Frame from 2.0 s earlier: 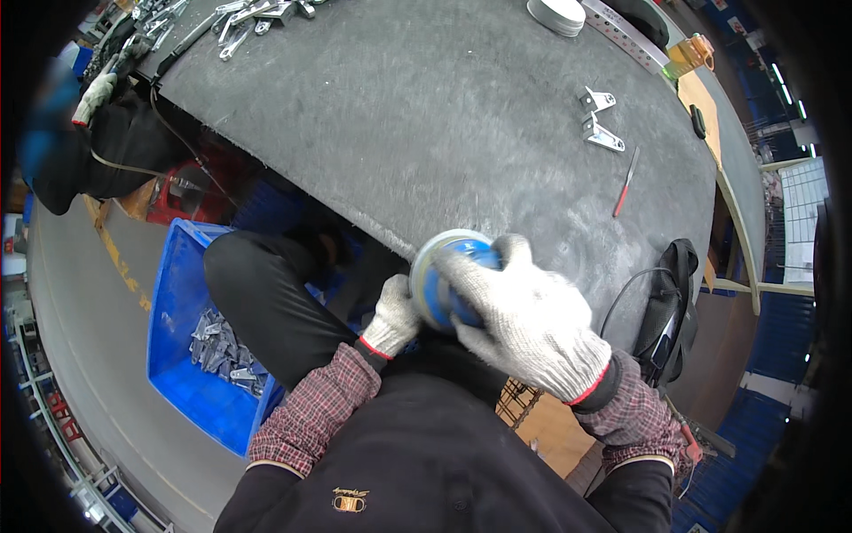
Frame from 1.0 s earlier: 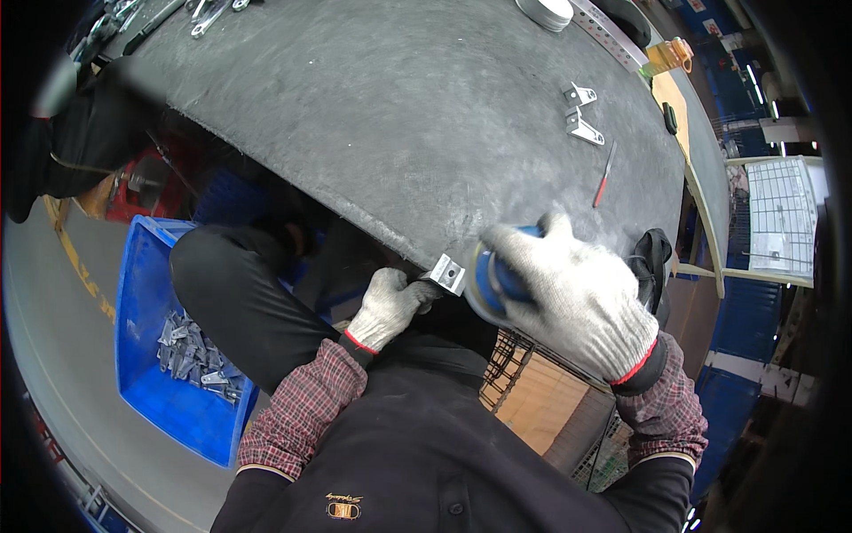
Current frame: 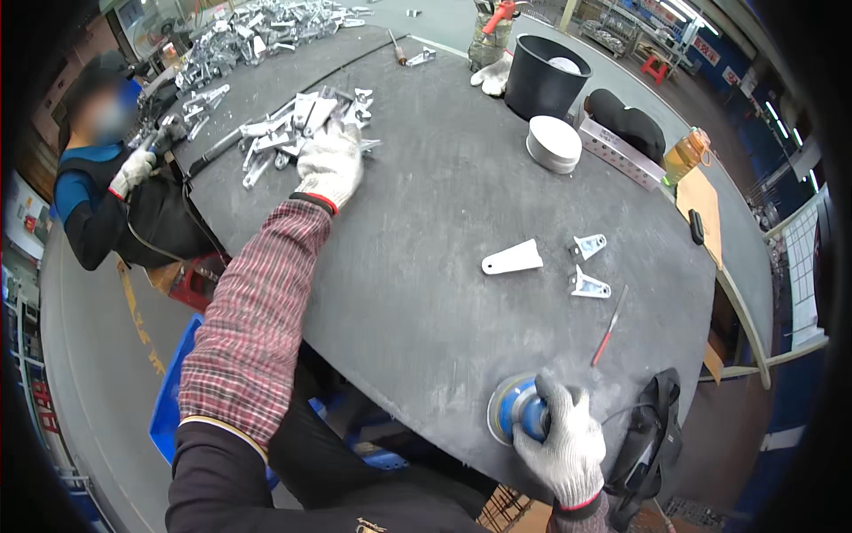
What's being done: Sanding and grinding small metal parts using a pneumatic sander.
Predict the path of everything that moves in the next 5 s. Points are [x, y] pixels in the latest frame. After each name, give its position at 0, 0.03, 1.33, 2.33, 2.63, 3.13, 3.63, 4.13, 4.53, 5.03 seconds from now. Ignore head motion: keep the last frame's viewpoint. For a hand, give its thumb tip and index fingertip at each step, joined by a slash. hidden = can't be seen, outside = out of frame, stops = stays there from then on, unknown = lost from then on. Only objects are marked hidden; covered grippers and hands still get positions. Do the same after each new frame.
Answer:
blue pneumatic sander: [522, 410] [524, 411] [420, 426] [416, 419] [488, 392] [464, 388] [468, 425] [471, 377] [523, 411] [453, 393]
silver metal bracket: [366, 145] [379, 153] [419, 410] [406, 414] [399, 416] [413, 385] [419, 396] [419, 393] [463, 377] [458, 386]
left hand: [346, 145]/[341, 134] [359, 156]/[356, 144] [428, 418]/[420, 426] [415, 405]/[417, 409] [391, 422]/[391, 405] [414, 385]/[414, 355] [412, 404]/[415, 376] [407, 396]/[406, 372] [436, 390]/[453, 375] [424, 378]/[421, 371]
right hand: [520, 428]/[540, 379] [522, 429]/[543, 382] [435, 461]/[417, 402] [424, 450]/[417, 397] [495, 401]/[507, 354] [478, 406]/[476, 349] [475, 458]/[476, 403] [476, 395]/[481, 336] [523, 421]/[540, 375] [461, 424]/[454, 364]

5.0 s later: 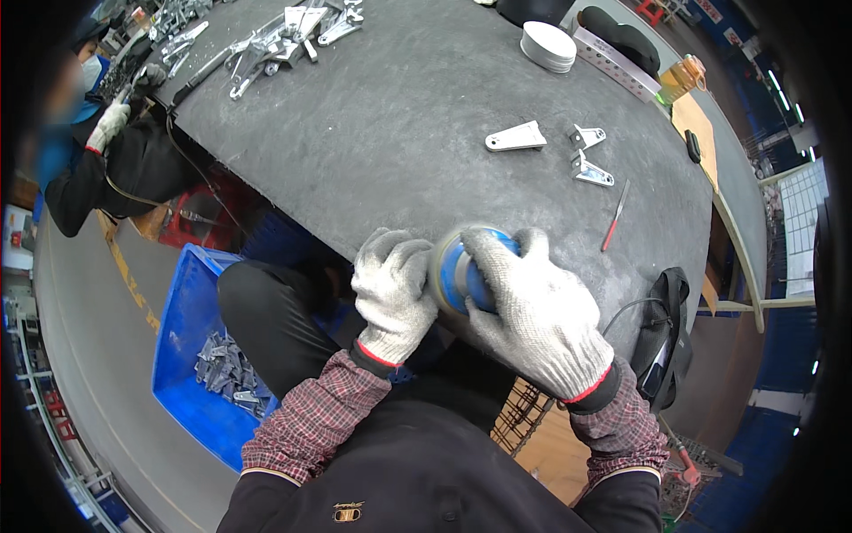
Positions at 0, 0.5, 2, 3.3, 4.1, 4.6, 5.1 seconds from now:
blue pneumatic sander: [473, 272] [534, 328] [500, 287] [544, 305] [544, 300] [489, 319] [471, 313]
silver metal bracket: [477, 262] [474, 268] [429, 260] [568, 149] stops
silver metal bracket: hidden hidden hidden hidden [443, 269] [437, 316] [430, 315]
left hand: [436, 269]/[434, 258] [440, 254]/[441, 236] [421, 268]/[421, 252] [356, 32]/[347, 24] [431, 287]/[438, 279] [430, 331]/[437, 332] [434, 332]/[440, 337]
right hand: [481, 310]/[473, 237] [540, 347]/[545, 289] [509, 313]/[513, 250] [540, 331]/[558, 283] [549, 318]/[564, 262] [503, 362]/[490, 302] [487, 363]/[467, 303]

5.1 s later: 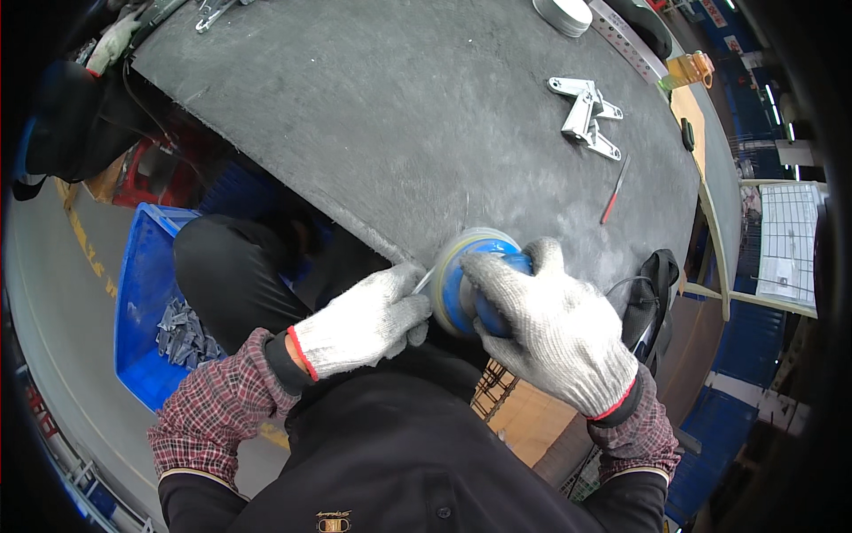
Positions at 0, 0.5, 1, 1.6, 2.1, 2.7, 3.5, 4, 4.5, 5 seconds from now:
blue pneumatic sander: [477, 284] [516, 331] [479, 313] [535, 308] [517, 293] [468, 312] [544, 272] [535, 237] [546, 280] [539, 255]
silver metal bracket: [423, 281] [438, 284] [433, 283] [430, 288] [429, 281] [428, 279] [478, 272] [465, 244] [437, 247] [462, 218]
left hand: [429, 302]/[432, 306] [422, 300]/[429, 302] [434, 302]/[434, 303] [418, 307]/[425, 294] [421, 295]/[414, 288] [417, 294]/[406, 305] [445, 270]/[451, 261] [442, 252]/[452, 229] [420, 213]/[453, 193] [433, 225]/[440, 196]
right hand: [491, 340]/[475, 273] [526, 375]/[514, 310] [497, 366]/[475, 306] [540, 338]/[540, 273] [534, 315]/[546, 249] [485, 345]/[466, 274] [545, 297]/[560, 236] [522, 270]/[532, 215] [545, 302]/[563, 249] [547, 279]/[570, 217]

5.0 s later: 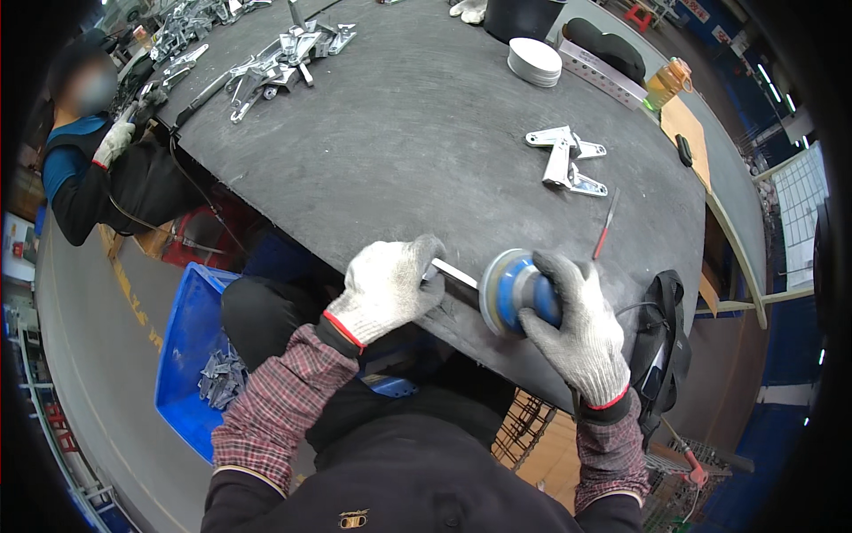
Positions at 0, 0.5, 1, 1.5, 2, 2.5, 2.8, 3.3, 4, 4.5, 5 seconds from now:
blue pneumatic sander: [518, 293] [501, 290] [518, 294] [497, 300] [433, 272] [514, 287] [541, 312] [522, 322] [528, 305] [434, 306] [484, 322]
silver metal bracket: [454, 272] [443, 271] [464, 268] [444, 252] [431, 246] [418, 239] [541, 135] [521, 122] stops
silver metal bracket: hidden hidden hidden hidden hidden hidden hidden hidden [425, 334] [431, 344] [449, 330]
left hand: [431, 281]/[434, 255] [430, 286]/[428, 261] [451, 271]/[453, 255] [445, 271]/[447, 250] [411, 275]/[409, 257] [417, 249]/[418, 239] [529, 139]/[510, 125] [277, 38]/[268, 46] [418, 341]/[417, 341] [439, 340]/[437, 337] [436, 343]/[434, 348]
right hand: [529, 313]/[540, 254] [508, 313]/[505, 256] [528, 315]/[531, 254] [502, 316]/[512, 256] [445, 304]/[443, 234] [514, 310]/[510, 259] [547, 328]/[553, 279] [530, 347]/[528, 296] [533, 324]/[549, 266] [451, 335]/[432, 277] [493, 351]/[473, 294]

